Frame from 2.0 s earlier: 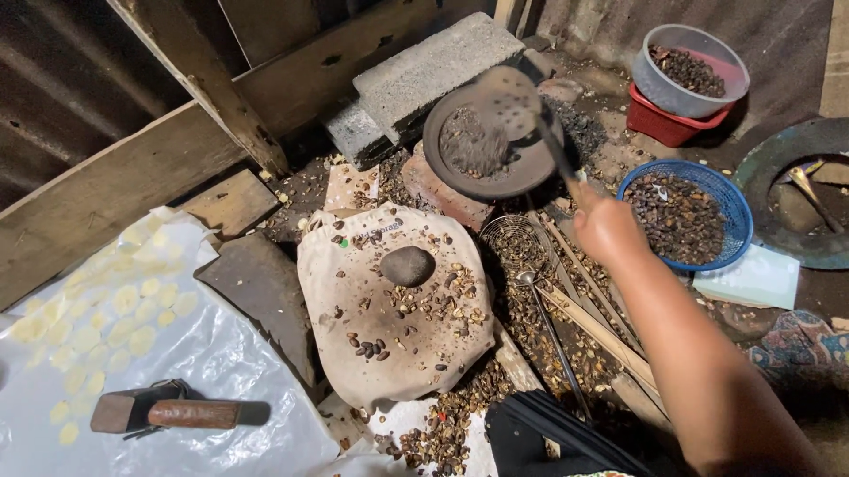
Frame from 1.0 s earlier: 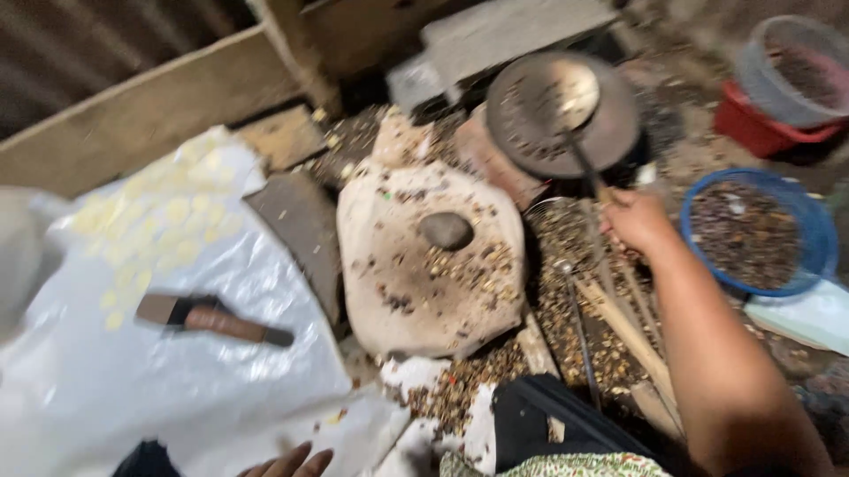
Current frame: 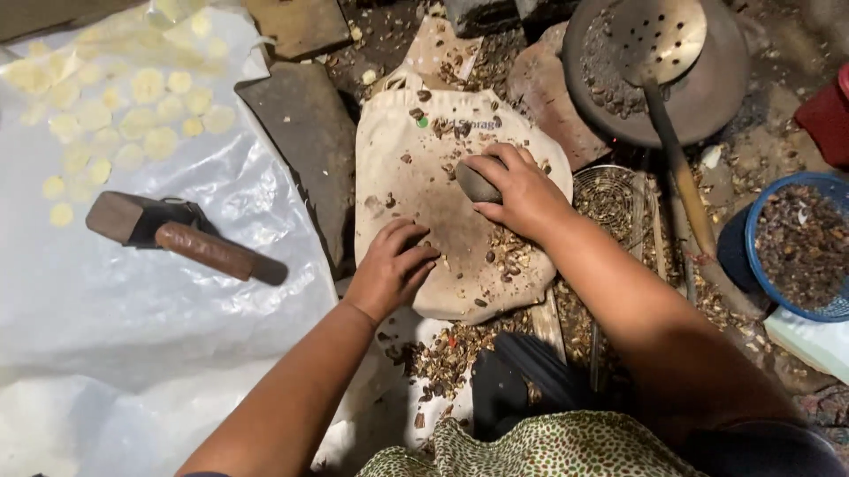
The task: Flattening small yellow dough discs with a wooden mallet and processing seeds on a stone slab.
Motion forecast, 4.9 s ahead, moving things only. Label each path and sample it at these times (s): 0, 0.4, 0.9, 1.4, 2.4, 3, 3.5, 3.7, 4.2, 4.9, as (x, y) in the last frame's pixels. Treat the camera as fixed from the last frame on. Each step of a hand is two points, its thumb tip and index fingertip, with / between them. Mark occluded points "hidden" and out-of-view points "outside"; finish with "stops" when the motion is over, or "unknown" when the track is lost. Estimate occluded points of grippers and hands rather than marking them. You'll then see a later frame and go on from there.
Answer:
round grey stone: (479, 180) (499, 246) (496, 245) (460, 229) (440, 233) (462, 220) (432, 219) (447, 200) (454, 217) (442, 221)
left hand: (435, 265)/(438, 251) (433, 247)/(439, 232) (448, 238)/(445, 234) (423, 242)/(422, 229) (441, 292)/(437, 283) (421, 238)/(415, 236) (414, 251)/(405, 219) (415, 239)/(414, 222) (438, 229)/(427, 219) (429, 226)/(420, 221)
right hand: (478, 210)/(468, 161) (498, 265)/(495, 227) (491, 257)/(498, 231) (455, 238)/(465, 205) (441, 251)/(439, 217) (459, 237)/(469, 203) (438, 240)/(431, 207) (452, 214)/(456, 183) (462, 235)/(462, 200) (440, 243)/(443, 209)

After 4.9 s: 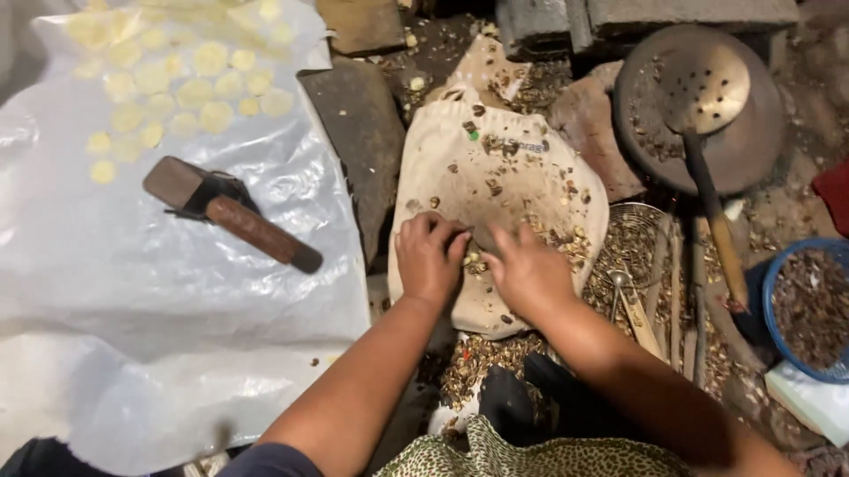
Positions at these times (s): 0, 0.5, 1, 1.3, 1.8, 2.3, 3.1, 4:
round grey stone: (491, 236) (483, 219) (489, 227) (476, 217) (482, 225) (470, 218) (455, 215) (520, 183)
left hand: (468, 238)/(460, 232) (449, 243)/(447, 230) (459, 238)/(452, 228) (440, 249)/(441, 233) (457, 241)/(449, 232) (420, 244)/(429, 230) (439, 255)/(420, 215) (449, 240)/(441, 237)
right hand: (484, 257)/(490, 223) (487, 236)/(488, 203) (491, 247)/(491, 209) (480, 235)/(480, 199) (481, 244)/(485, 212) (470, 233)/(476, 205) (456, 234)/(458, 202) (505, 270)/(508, 254)

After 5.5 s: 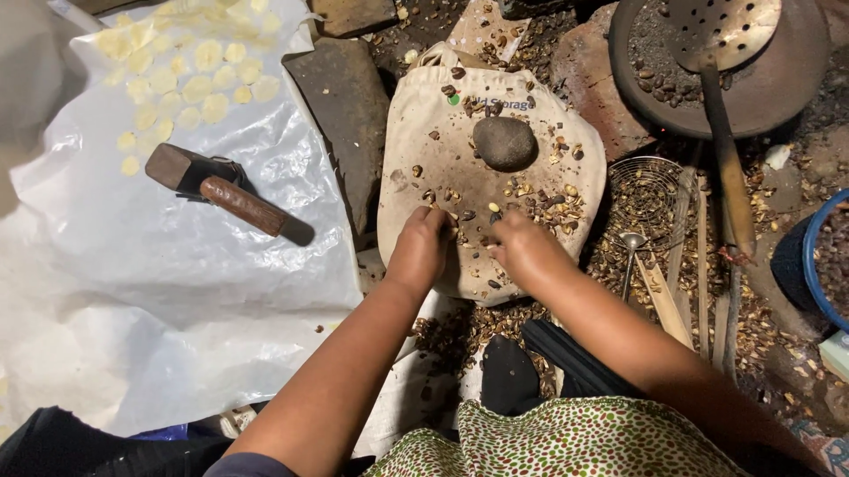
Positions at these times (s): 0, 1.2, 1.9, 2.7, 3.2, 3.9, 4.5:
square-headed mallet with wooden handle: (222, 192) (222, 192) (222, 192) (222, 192) (219, 196) (236, 26) outside
left hand: (451, 235)/(449, 229) (472, 182)/(485, 187) (435, 209)/(457, 195) (389, 178)/(416, 186) outside (252, 121)/(243, 116) (265, 122)/(250, 100)
right hand: (497, 247)/(493, 238) (556, 199)/(541, 193) (504, 215)/(501, 206) (616, 199)/(594, 183) (196, 227)/(229, 183) (163, 43)/(191, 53) (168, 26)/(193, 20)

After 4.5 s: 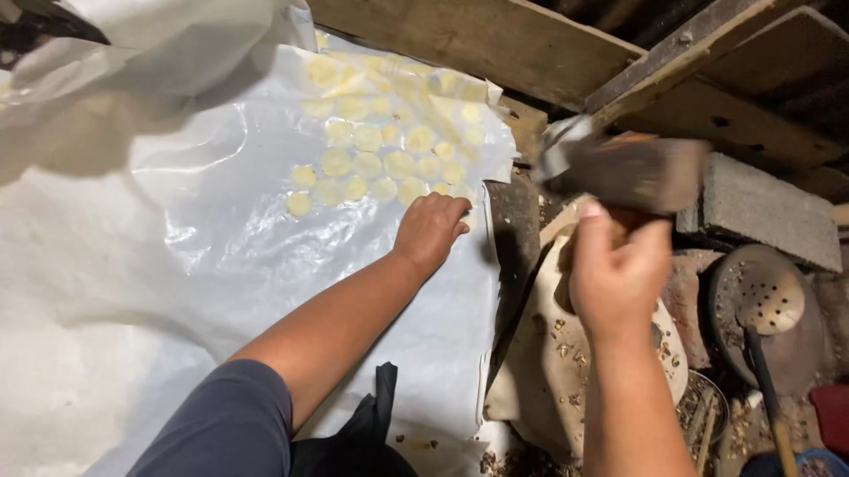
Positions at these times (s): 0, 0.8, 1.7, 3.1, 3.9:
square-headed mallet with wooden handle: (624, 196) (488, 216) (549, 177) (436, 225) (533, 141)
handful of pale peeled kernels: hidden hidden (415, 216) hidden (378, 220)
left hand: (466, 229)/(466, 207) (418, 223)/(414, 222) (415, 226)/(414, 207) (374, 265)/(363, 237) (376, 222)/(370, 219)
right hand: (584, 209)/(604, 216) (469, 232)/(492, 235) (504, 199)/(538, 177) (423, 252)/(454, 235) (466, 169)/(473, 145)

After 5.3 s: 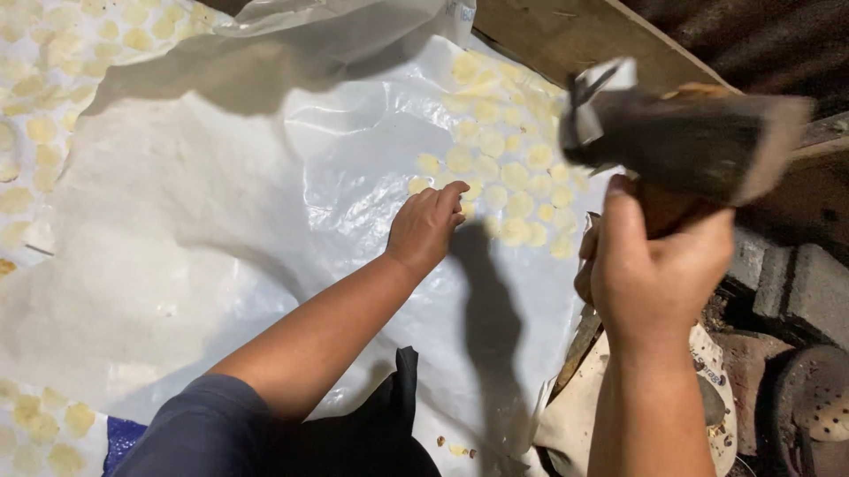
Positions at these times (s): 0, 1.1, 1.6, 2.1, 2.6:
square-headed mallet with wooden handle: (677, 166) (535, 167) (454, 212) (457, 197) (465, 207)
left hand: (458, 215)/(462, 191) (422, 208)/(432, 175) (383, 212)/(385, 186) (381, 216)/(388, 194) (376, 221)/(390, 199)
right hand: (622, 189)/(650, 158) (500, 199)/(528, 195) (451, 240)/(474, 227) (453, 228)/(476, 215) (458, 240)/(479, 232)

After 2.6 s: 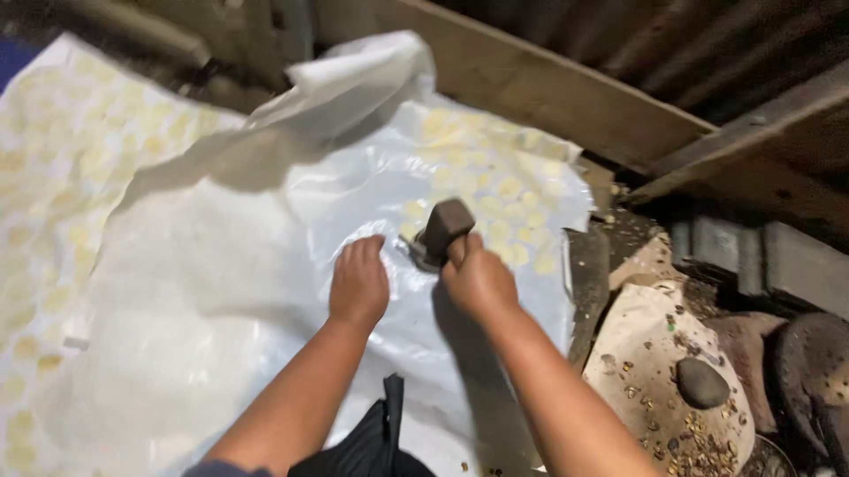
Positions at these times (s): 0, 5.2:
square-headed mallet with wooden handle: (450, 236) (553, 335)
right hand: (448, 265)/(466, 255) outside

